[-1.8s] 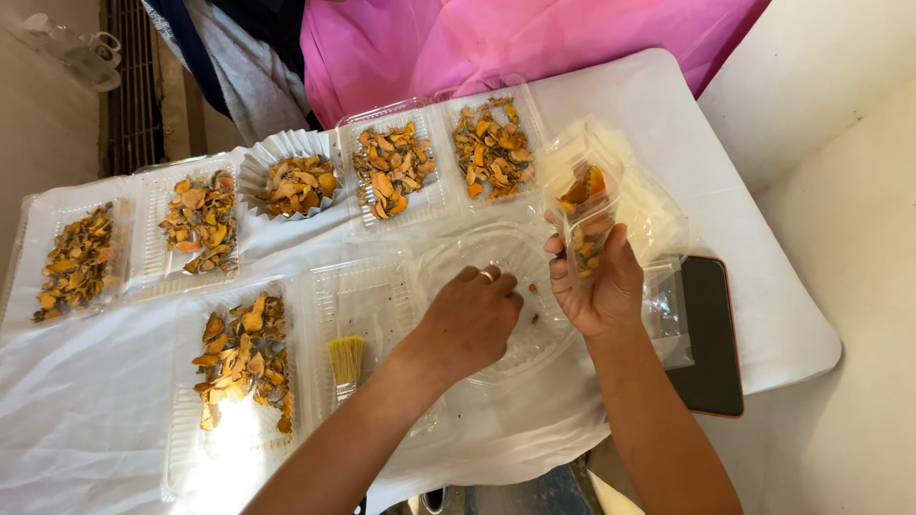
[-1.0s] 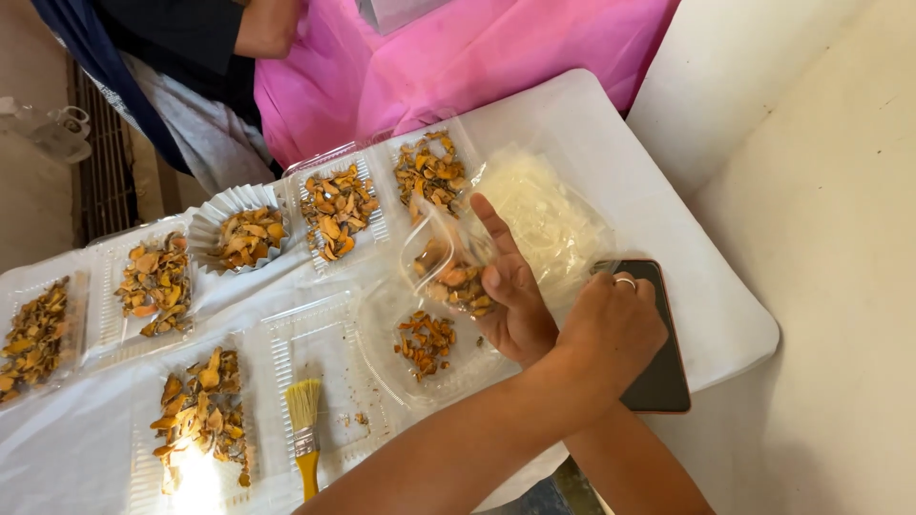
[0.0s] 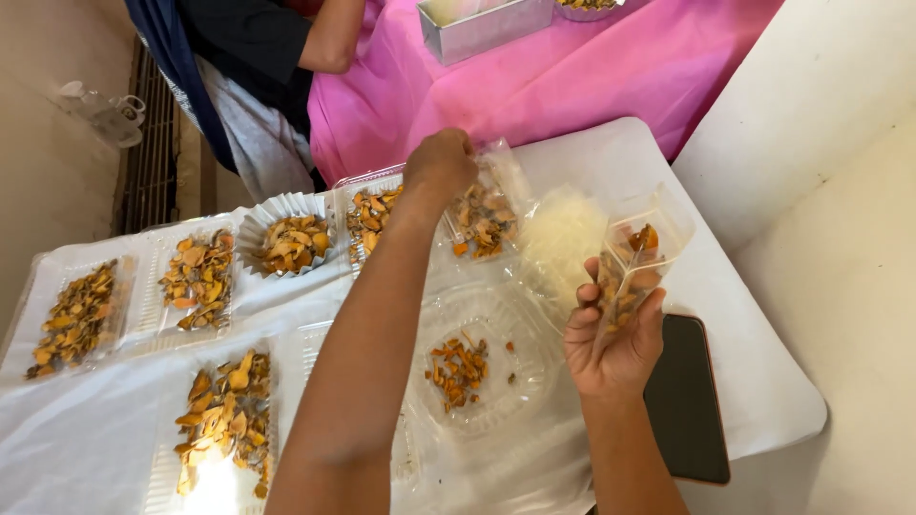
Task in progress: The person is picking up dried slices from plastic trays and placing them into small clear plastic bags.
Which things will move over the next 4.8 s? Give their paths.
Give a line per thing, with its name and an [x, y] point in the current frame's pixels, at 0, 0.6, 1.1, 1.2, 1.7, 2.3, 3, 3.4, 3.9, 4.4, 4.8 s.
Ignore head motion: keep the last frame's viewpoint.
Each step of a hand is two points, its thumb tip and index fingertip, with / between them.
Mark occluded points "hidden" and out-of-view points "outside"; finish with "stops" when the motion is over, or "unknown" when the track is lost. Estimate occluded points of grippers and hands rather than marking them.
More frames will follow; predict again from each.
clear plastic bag of dried slices: [630, 275] [623, 272] [571, 284] [562, 286] [565, 285] [559, 282] [555, 282] [533, 294] [540, 298] [546, 295] [551, 296]
empty clear zip bag: [494, 193] [498, 199] [447, 246] stops
handful of dried orange slices: [457, 370] [457, 370] [457, 370] [457, 370] [472, 390] [483, 389] [468, 393] [400, 314] [445, 304] hidden hidden
left hand: [469, 166]/[472, 157] [481, 164]/[484, 155] [472, 389]/[471, 345] [493, 400]/[480, 342] [481, 410]/[480, 362] [473, 392]/[477, 377] [463, 390]/[476, 379] [464, 297]/[460, 268] [504, 279]/[514, 251] [478, 276]/[546, 252] [501, 253]/[537, 228]
right hand: [660, 295]/[610, 264] [653, 295]/[601, 266] [611, 299]/[562, 275] [601, 298]/[563, 271] [600, 299]/[567, 270] [597, 294]/[549, 280] [589, 290]/[554, 272] [570, 308]/[543, 234] [568, 301]/[533, 267] [572, 299]/[535, 282] [582, 304]/[539, 281]

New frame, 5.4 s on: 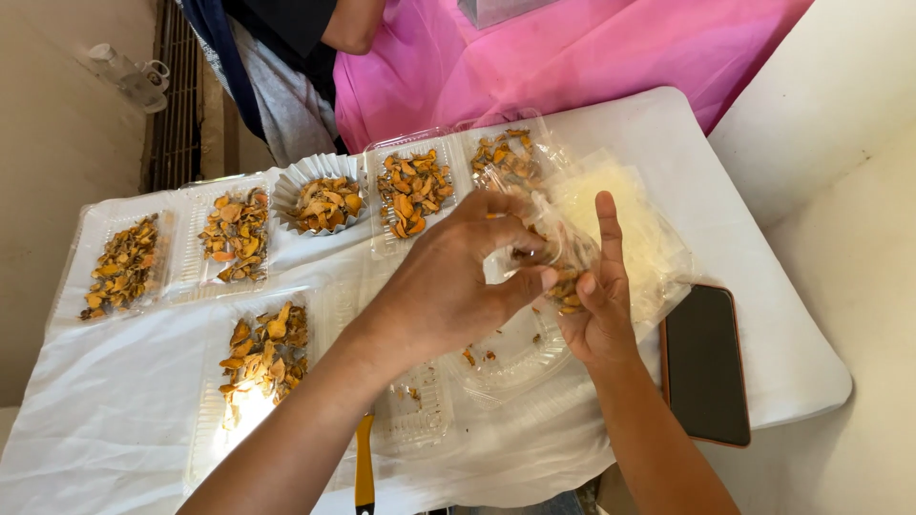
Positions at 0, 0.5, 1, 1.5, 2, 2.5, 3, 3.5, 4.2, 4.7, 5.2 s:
clear plastic bag of dried slices: [564, 269] [553, 253] [526, 249] [535, 269] [553, 292] [545, 286] [547, 276] [562, 260] stops
left hand: [549, 274]/[548, 257] [523, 251]/[526, 236] [503, 211]/[510, 197] [502, 265]/[534, 240] [558, 328]/[557, 282] [543, 319]/[533, 283] [543, 308]/[540, 256] [507, 254]/[509, 233] [503, 338]/[517, 334] [517, 347]/[526, 346] [478, 338]/[479, 348]
right hand: [587, 277]/[604, 194] [569, 278]/[621, 198] [546, 300]/[539, 247] [508, 314]/[514, 274] [516, 319]/[528, 319] [514, 325]/[521, 296] [525, 320]/[532, 308] [544, 289]/[544, 273] [531, 285]/[553, 245] [538, 276]/[556, 237] [536, 284]/[556, 243]

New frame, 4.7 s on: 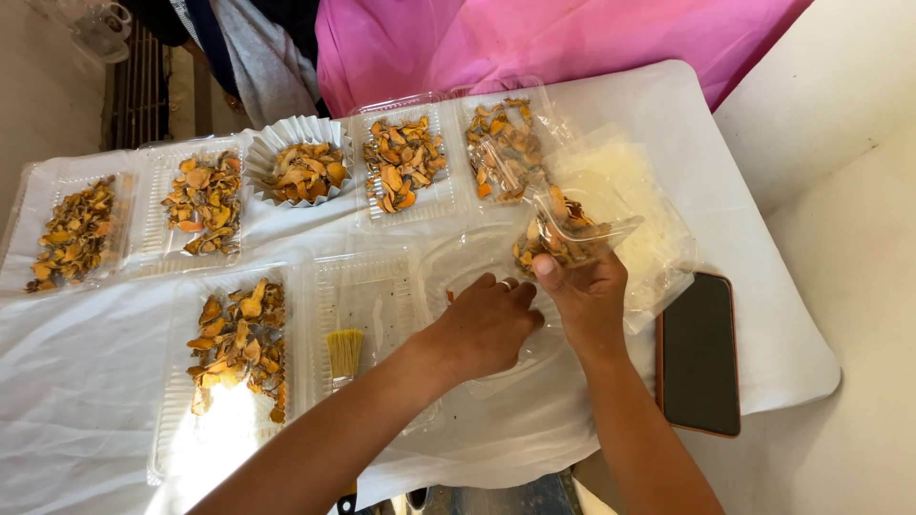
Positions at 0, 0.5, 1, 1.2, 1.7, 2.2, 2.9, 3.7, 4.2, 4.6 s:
clear plastic bag of dried slices: [564, 233] [562, 239] [561, 239] [562, 238] [561, 238] [562, 239] [560, 238] [549, 244] [544, 256] [538, 261]
pinch of dried orange slice pieces: [470, 319] [470, 319] [511, 337] [515, 334] [523, 328] [523, 328] [508, 323] [486, 315] [545, 229] hidden
left hand: [510, 331]/[519, 330] [470, 320]/[470, 330] [475, 326]/[470, 341] [487, 345]/[491, 356] [479, 349]/[479, 355] [486, 337]/[484, 346] [498, 345]/[516, 344] [477, 320]/[504, 317] [512, 229]/[536, 240] [505, 217]/[528, 240]
right hand: [538, 258]/[558, 216] [534, 266]/[558, 223] [533, 269]/[554, 226] [533, 268]/[554, 226] [534, 268]/[554, 226] [535, 269]/[556, 227] [532, 269]/[550, 228] [522, 280]/[541, 234] [508, 291]/[529, 294] [506, 290]/[513, 267]

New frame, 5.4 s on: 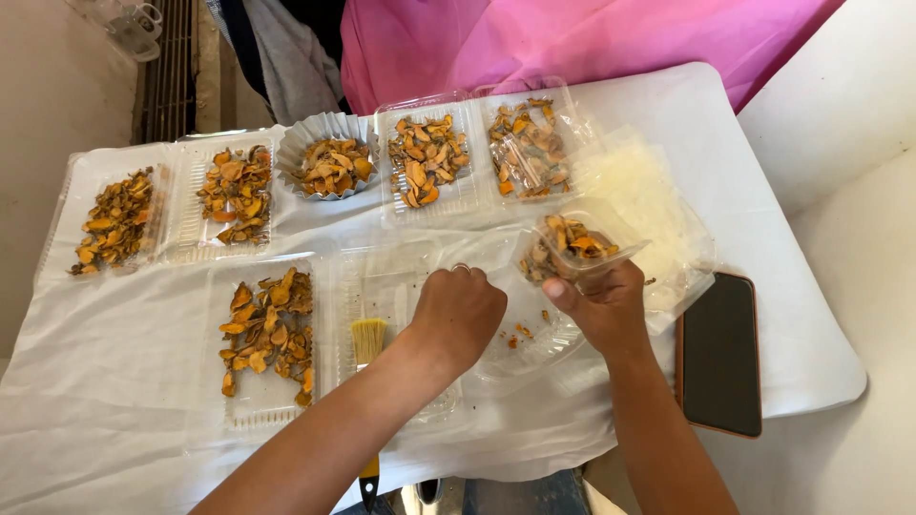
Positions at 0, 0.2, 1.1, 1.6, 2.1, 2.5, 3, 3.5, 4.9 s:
clear plastic bag of dried slices: [574, 248] [569, 247] [568, 255] [586, 242] [580, 262] [582, 290] [637, 390] [638, 387] [622, 392]
left hand: [463, 312]/[469, 318] [469, 314]/[470, 322] [470, 316]/[471, 323] [473, 318]/[471, 321] [525, 246]/[527, 245] [602, 316]/[575, 263] [589, 388]/[619, 381] [579, 390]/[608, 388] [574, 396]/[584, 408]
right hand: [548, 283]/[557, 242] [546, 283]/[556, 244] [542, 297]/[555, 255] [562, 280]/[563, 239] [536, 292]/[536, 230] [544, 320]/[567, 307] [752, 450]/[756, 351] [675, 406]/[672, 377] [655, 273]/[657, 282]

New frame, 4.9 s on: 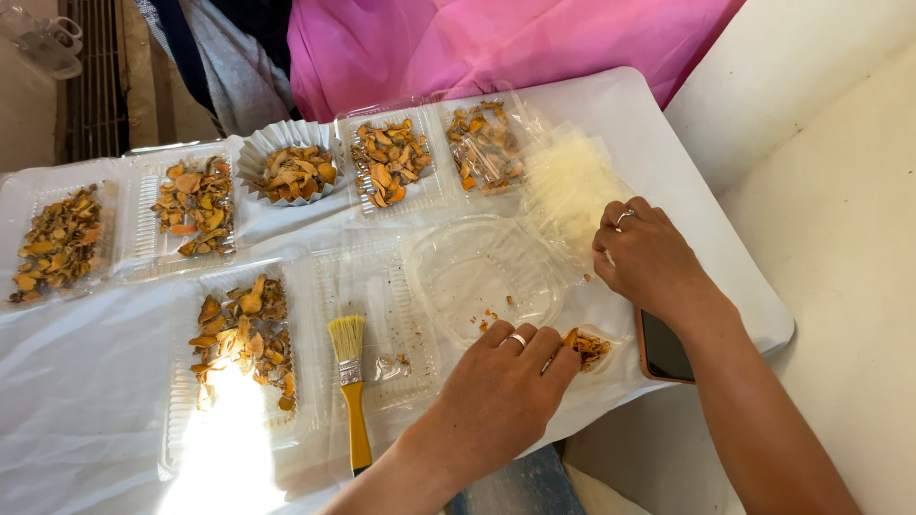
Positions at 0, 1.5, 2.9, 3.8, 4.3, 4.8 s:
clear plastic bag of dried slices: [585, 349] [585, 362] [571, 350] [600, 364] [620, 353] [581, 367]
left hand: [544, 359]/[554, 369] [545, 365]/[549, 388] [574, 383]/[570, 355] [583, 373]/[581, 351] [470, 300]/[468, 311] [477, 315]/[489, 307]
right hand: [605, 249]/[608, 257] [591, 285]/[605, 280] [553, 373]/[588, 329] [573, 385]/[575, 342] [589, 368]/[620, 326] [566, 395]/[549, 353]

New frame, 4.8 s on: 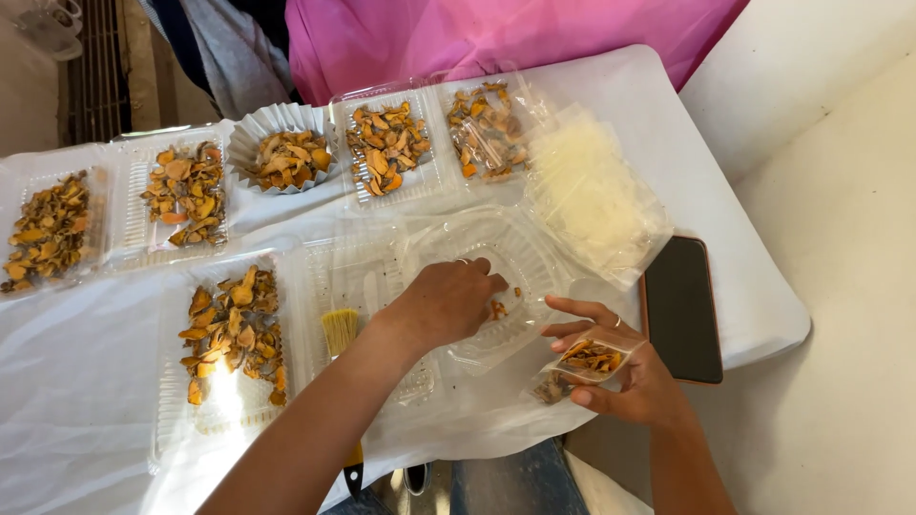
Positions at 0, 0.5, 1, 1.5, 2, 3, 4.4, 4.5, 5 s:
left hand: [481, 306]/[494, 298] [482, 308]/[503, 304] [498, 312]/[489, 302] [487, 317]/[498, 320] [490, 315]/[498, 309] [568, 361]/[570, 360] [559, 344]/[574, 355] [563, 348]/[572, 352] [546, 397]/[555, 359]
right hand: [572, 394]/[555, 349] [567, 396]/[548, 358] [565, 397]/[545, 356] [562, 398]/[544, 359] [563, 400]/[542, 358] [558, 398]/[565, 380] [563, 404]/[545, 354] [562, 405]/[554, 368] [559, 413]/[542, 355]

